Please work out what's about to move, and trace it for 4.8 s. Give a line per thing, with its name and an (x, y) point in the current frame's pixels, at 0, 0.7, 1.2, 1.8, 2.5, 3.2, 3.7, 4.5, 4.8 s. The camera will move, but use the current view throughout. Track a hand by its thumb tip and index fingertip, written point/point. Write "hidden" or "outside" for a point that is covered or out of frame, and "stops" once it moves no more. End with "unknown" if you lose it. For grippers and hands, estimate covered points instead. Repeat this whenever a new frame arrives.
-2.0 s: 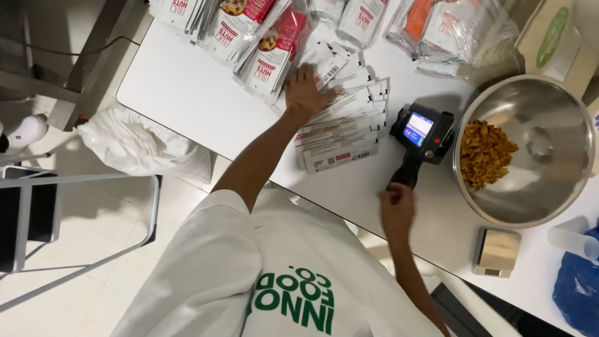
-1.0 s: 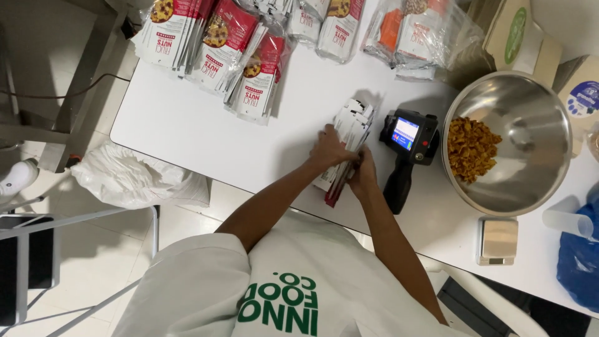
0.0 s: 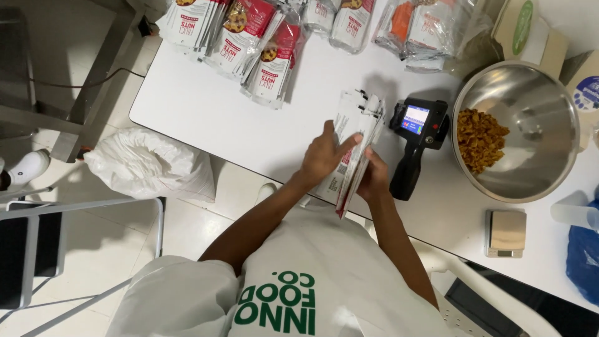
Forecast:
stack of red and white pouches: (352, 150) (359, 133) (355, 164) (368, 166) (381, 128) (380, 108) (361, 138) (321, 148) (336, 163)
clear plastic sleeve: (451, 30) (451, 30) (451, 30) (451, 30) (451, 30) (416, 39) (369, 90) (316, 103) (338, 125)
left hand: (363, 134)/(337, 129) (350, 168)/(337, 116) (356, 184)/(364, 176) (389, 118)/(368, 83) (418, 29)/outside (399, 37)/(403, 23) (350, 96)/(353, 96) (292, 110)/(292, 114) (325, 135)/(324, 131)
right hand: (364, 148)/(351, 140) (350, 171)/(362, 138) (363, 152)/(354, 155) (382, 147)/(373, 147) (381, 107)/(383, 102) (370, 79)/(383, 79) (349, 122)/(354, 115) (301, 149)/(323, 108) (314, 138)/(343, 121)

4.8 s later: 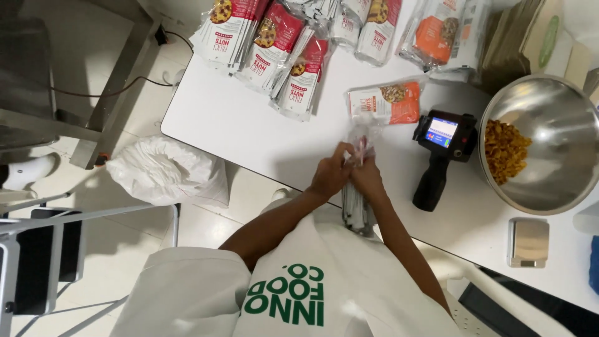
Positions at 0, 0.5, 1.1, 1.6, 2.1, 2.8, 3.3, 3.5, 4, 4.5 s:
stack of red and white pouches: (358, 183) (355, 166) (329, 105) (280, 29) (275, 42) stops
clear plastic sleeve: (361, 145) (355, 156) (329, 99) (278, 28) (275, 34) stops
pack of orange and white pouches: (385, 103) (385, 103) (387, 91) (468, 15) (462, 34) stops
pack of red and white pouches: (379, 28) (379, 28) (379, 28) (379, 28) (383, 51) (340, 183) (350, 183) (385, 168) (358, 148) (349, 155)
clear plastic sleeve: hidden hidden (380, 23) (380, 23) (382, 53) (339, 184) (342, 177) (339, 146) (391, 140) (483, 34)
left hand: (351, 158)/(351, 154) (369, 177)/(350, 173) (337, 143)/(319, 133) (285, 54)/(252, 13) (334, 106)/(327, 94) (346, 177)/(347, 173) (345, 136)/(336, 164) (334, 112)/(327, 138) (334, 140)/(322, 132) (334, 151)/(323, 145)
right hand: (342, 162)/(369, 143) (379, 166)/(375, 167) (376, 101)/(395, 103) (413, 18)/(428, 4) (369, 77)/(395, 59) (345, 201)/(350, 159) (362, 205)/(350, 178) (390, 196)/(373, 171) (385, 172)/(392, 133) (435, 25)/outside

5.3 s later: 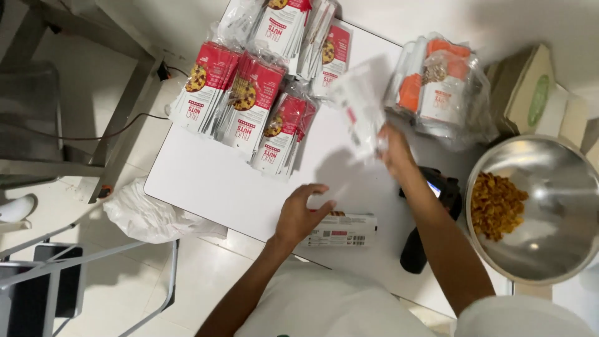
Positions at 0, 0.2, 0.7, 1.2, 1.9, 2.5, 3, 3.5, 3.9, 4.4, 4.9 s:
black handheld inkjet printer: (432, 201) (432, 201) (432, 201) (432, 201) (432, 201) (427, 213) (425, 237) (404, 248) (366, 252) (361, 251) (368, 255)
pack of red and white pouches: (360, 110) (346, 238) (316, 283) (335, 267) (243, 233) (235, 217) stops
clear plastic sleeve: (360, 110) (347, 234) (319, 274) (286, 252) (431, 148) (349, 164) stops
single white-backed pouch: hidden hidden hidden hidden hidden hidden hidden (326, 243) (326, 243) (326, 243) (327, 204)
left hand: (334, 203)/(326, 187) (337, 235)/(339, 210) (315, 269)/(314, 276) (261, 214)/(257, 240) (225, 235)/(222, 216) (296, 247)/(288, 213) (324, 245)/(340, 212) (324, 234)/(327, 224) (321, 227)/(321, 217) stops
right hand: (377, 134)/(376, 129) (371, 227)/(362, 213) (330, 319)/(321, 270) (344, 318)/(328, 295) (443, 160)/(465, 151) (402, 245)/(429, 238) (399, 271)/(393, 250) (381, 276)/(384, 264) (351, 281)/(351, 291) (347, 277)/(346, 284) (351, 282)/(351, 290)

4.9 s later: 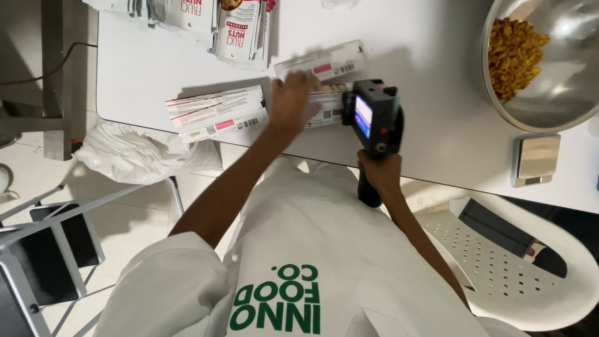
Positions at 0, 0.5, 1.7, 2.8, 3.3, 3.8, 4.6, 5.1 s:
black handheld inkjet printer: (375, 125) (380, 127) (410, 125) (377, 126) (415, 121) (371, 123) (404, 119) (379, 123)
single white-backed pouch: (321, 66) (310, 51) hidden hidden hidden hidden hidden hidden
single white-backed pouch: (326, 108) (325, 71) hidden hidden hidden hidden hidden hidden
single white-backed pouch: hidden hidden (339, 106) (317, 60) hidden hidden hidden hidden
single white-backed pouch: hidden hidden hidden hidden (342, 104) (309, 54) hidden hidden
left hand: (316, 106)/(317, 89) (303, 88)/(303, 81) (318, 110)/(314, 95) (313, 102)/(310, 82) (318, 106)/(314, 93) stops
right hand: (361, 156)/(361, 164) (364, 159)/(366, 163) (382, 153)/(382, 159) (363, 157)/(367, 160) (386, 150)/(392, 150) (356, 153)/(357, 156) (382, 149)/(385, 152) (362, 156)/(367, 158)

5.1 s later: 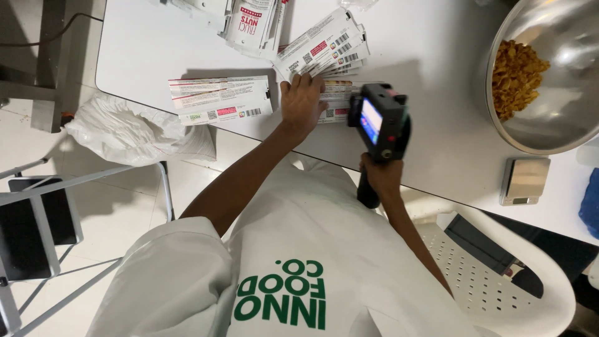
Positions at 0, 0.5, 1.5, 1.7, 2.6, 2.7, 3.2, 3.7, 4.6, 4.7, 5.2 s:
black handheld inkjet printer: (380, 128) (391, 127) (404, 127) (371, 124) (410, 124) (414, 125) (375, 123) (371, 125) (396, 124) (375, 122) (377, 124)
single white-backed pouch: (336, 105) (328, 53) hidden hidden hidden hidden hidden hidden hidden hidden hidden
single white-backed pouch: hidden hidden (343, 77) (319, 58) hidden hidden hidden hidden hidden hidden hidden
single white-backed pouch: hidden hidden hidden hidden (343, 102) (343, 100) (320, 53) hidden hidden hidden hidden
single white-backed pouch: hidden hidden hidden hidden hidden hidden hidden hidden (335, 65) (320, 55) hidden
left hand: (323, 107)/(320, 93) (315, 74)/(313, 57) (309, 87)/(311, 73) (317, 107)/(318, 92) (310, 92)/(314, 101) (316, 101)/(316, 104) (315, 104)/(316, 91) (316, 92)/(316, 94) (301, 82)/(304, 62) (320, 104)/(317, 82) (319, 98)/(319, 83)
right hand: (360, 158)/(365, 162) (370, 156)/(375, 157) (376, 152)/(381, 152) (357, 153)/(360, 159) (381, 149)/(378, 155) (384, 149)/(381, 155) (360, 151)/(360, 157) (357, 154)/(358, 160) (371, 151)/(370, 158) (358, 151)/(357, 157) (359, 152)/(360, 159)

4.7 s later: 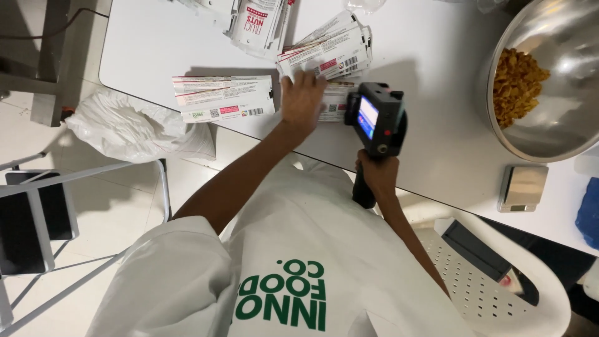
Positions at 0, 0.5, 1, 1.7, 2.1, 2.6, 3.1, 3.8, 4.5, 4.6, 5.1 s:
black handheld inkjet printer: (376, 125) (378, 128) (381, 127) (377, 127) (381, 125) (383, 128) (385, 126) (377, 127) (406, 127) (399, 129) (408, 128)
single white-backed pouch: hidden (335, 105) (330, 58) hidden hidden hidden hidden hidden hidden hidden hidden
single white-backed pouch: hidden hidden hidden hidden (338, 104) (327, 52) hidden hidden hidden hidden hidden
single white-backed pouch: hidden hidden hidden hidden hidden (338, 106) (331, 64) hidden hidden hidden hidden
single white-backed pouch: hidden hidden hidden hidden hidden hidden hidden hidden (347, 99) (341, 75) (331, 61)
single white-backed pouch: hidden hidden hidden hidden hidden hidden hidden hidden hidden (339, 110) (348, 90)
left hand: (322, 107)/(320, 84) (321, 100)/(322, 85) (325, 95)/(322, 70) (318, 94)/(320, 95) (323, 111)/(325, 87) (321, 98)/(314, 67) (307, 88)/(310, 77) (316, 98)/(318, 101) (322, 107)/(324, 98) (319, 90)/(315, 78) (321, 103)/(320, 95)
right hand: (359, 154)/(357, 160) (360, 155)/(360, 162) (365, 156)/(366, 160) (363, 156)/(365, 162) (363, 155)/(364, 162) (367, 157)/(369, 158) (363, 155)/(368, 158) (360, 155)/(360, 161) (380, 154)/(380, 158) (373, 155)/(375, 160) (379, 154)/(384, 155)

